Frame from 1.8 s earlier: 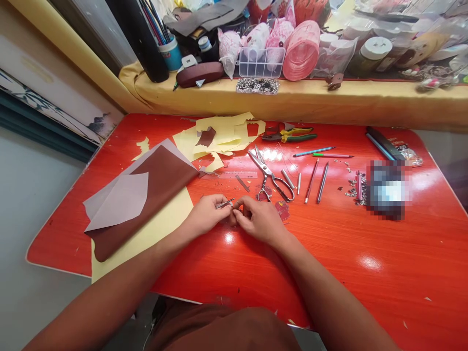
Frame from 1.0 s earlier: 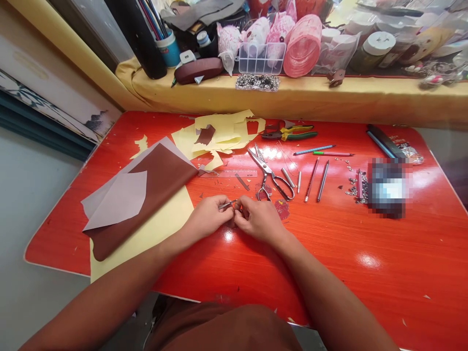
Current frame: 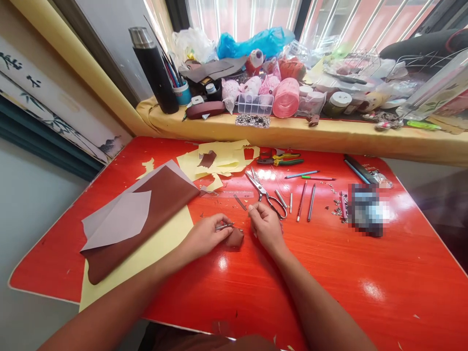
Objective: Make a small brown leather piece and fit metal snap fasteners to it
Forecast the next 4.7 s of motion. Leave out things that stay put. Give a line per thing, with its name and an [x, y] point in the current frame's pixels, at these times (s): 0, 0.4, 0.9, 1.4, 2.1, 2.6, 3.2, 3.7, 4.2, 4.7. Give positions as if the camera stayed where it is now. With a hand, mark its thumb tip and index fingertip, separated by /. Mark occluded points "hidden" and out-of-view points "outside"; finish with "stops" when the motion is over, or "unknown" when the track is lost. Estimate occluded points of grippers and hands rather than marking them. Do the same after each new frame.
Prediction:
thin metal punch rod: [224, 226] [221, 212] [228, 213] [224, 213] stops
white thread spool: [211, 90] [211, 90] [211, 90] [211, 90] [219, 96] [225, 101] [227, 107] stops
black thermos cup: [215, 97] [215, 97] [215, 97] [215, 97] hidden hidden hidden [213, 90] [202, 76] [180, 171]
left hand: [232, 229]/[230, 228] [224, 212]/[225, 216] [228, 210]/[229, 213] [200, 104]/[201, 102] [213, 82]/[208, 75] [225, 101]/[227, 95] [224, 97]/[227, 85] [216, 97]/[211, 95] [198, 77]/[196, 73] [186, 178]/[188, 181]
right hand: [248, 206]/[252, 218] [240, 214]/[242, 219] [238, 216]/[239, 221] [238, 217]/[240, 226] [236, 219]/[238, 227] [236, 220]/[236, 227] stops

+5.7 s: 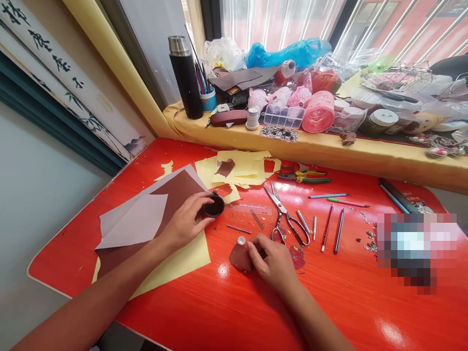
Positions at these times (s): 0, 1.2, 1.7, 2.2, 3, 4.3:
black thermos cup: [213, 206] [217, 217] stops
black thermos flask: [186, 78] [186, 78] [187, 80] [174, 66] [155, 226] [185, 231]
left hand: [212, 217]/[214, 205] [205, 205]/[202, 182] [197, 83]/[167, 63] [189, 73]/[170, 56] [167, 241]/[161, 209] [184, 244]/[180, 224]

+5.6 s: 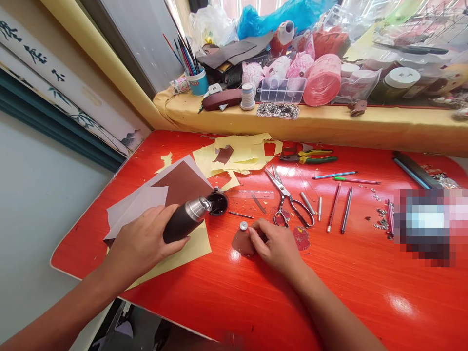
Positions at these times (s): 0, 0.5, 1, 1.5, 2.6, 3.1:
black thermos flask: [184, 219] [183, 219] [126, 157] [156, 35] [171, 56] [171, 56]
left hand: [183, 231]/[178, 214] [184, 231]/[179, 213] [149, 170]/[133, 148] [174, 35]/[152, 27] [175, 56]/[154, 53] [213, 221]/[220, 185]

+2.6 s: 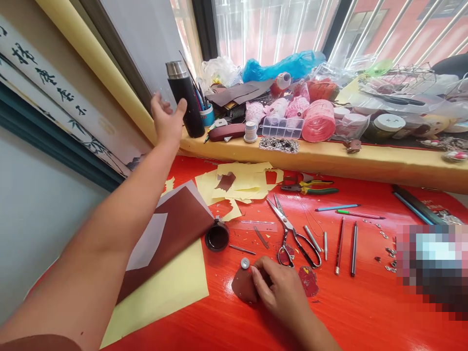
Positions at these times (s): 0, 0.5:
left hand: [187, 101]/[168, 96] [213, 258]/[222, 218]

